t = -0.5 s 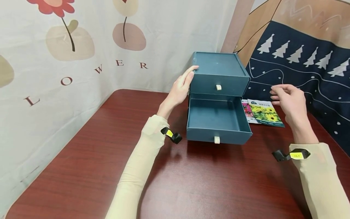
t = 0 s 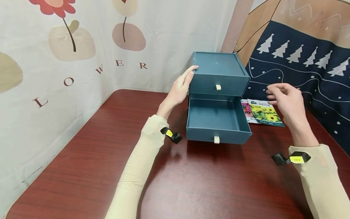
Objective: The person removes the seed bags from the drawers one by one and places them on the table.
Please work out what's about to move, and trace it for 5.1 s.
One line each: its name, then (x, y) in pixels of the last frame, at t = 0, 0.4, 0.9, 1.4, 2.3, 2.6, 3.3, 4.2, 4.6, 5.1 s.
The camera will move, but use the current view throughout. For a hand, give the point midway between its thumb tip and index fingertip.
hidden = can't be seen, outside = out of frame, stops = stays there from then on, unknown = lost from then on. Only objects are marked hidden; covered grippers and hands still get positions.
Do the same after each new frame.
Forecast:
right hand: (266, 85) (263, 87) (258, 89) (256, 92) (250, 100) (247, 101) (242, 107) (232, 121) (229, 124) (223, 132)

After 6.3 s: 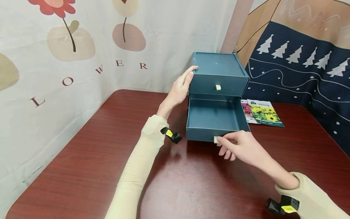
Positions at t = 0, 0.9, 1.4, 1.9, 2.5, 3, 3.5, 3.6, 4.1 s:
blue plastic drawer with cream pull tab: (218, 125) (218, 125) (218, 122) (218, 119) (218, 118) (217, 116) (217, 114) stops
right hand: (212, 145) (210, 146) (209, 141) (210, 134) (208, 132) (208, 130) (208, 125) (208, 125) (207, 121)

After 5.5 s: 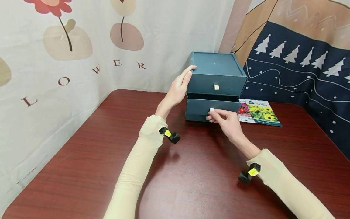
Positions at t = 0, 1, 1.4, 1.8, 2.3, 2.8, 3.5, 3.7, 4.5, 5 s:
right hand: (205, 112) (205, 108) (204, 107) (204, 106) (204, 105) (205, 105) (209, 108) (210, 109) (209, 116) (207, 118)

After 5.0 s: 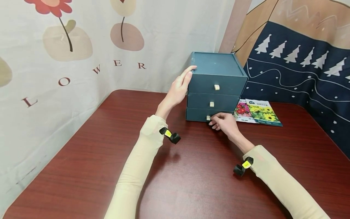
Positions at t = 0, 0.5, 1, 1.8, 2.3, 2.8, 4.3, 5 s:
blue plastic drawer with cream pull tab: (208, 115) (208, 115) (209, 115) (209, 117) (209, 119) (210, 121) (210, 125) (211, 127)
right hand: (207, 118) (204, 120) (204, 119) (204, 123) (205, 125) (205, 128) (205, 136) (206, 139)

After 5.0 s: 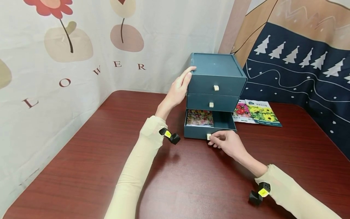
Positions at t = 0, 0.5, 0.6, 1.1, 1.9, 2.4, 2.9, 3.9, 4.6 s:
blue plastic drawer with cream pull tab: (210, 127) (210, 128) (210, 128) (210, 129) (211, 131) (211, 132) (211, 133) stops
right hand: (205, 139) (205, 139) (205, 140) (205, 143) (206, 146) (206, 149) (205, 151) (205, 156) (205, 158)

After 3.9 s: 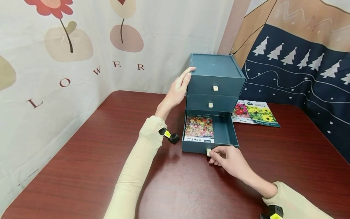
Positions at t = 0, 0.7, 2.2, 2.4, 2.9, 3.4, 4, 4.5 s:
right hand: (205, 155) (204, 157) (208, 151) (208, 148) (212, 138) (213, 132) (212, 125) (212, 119)

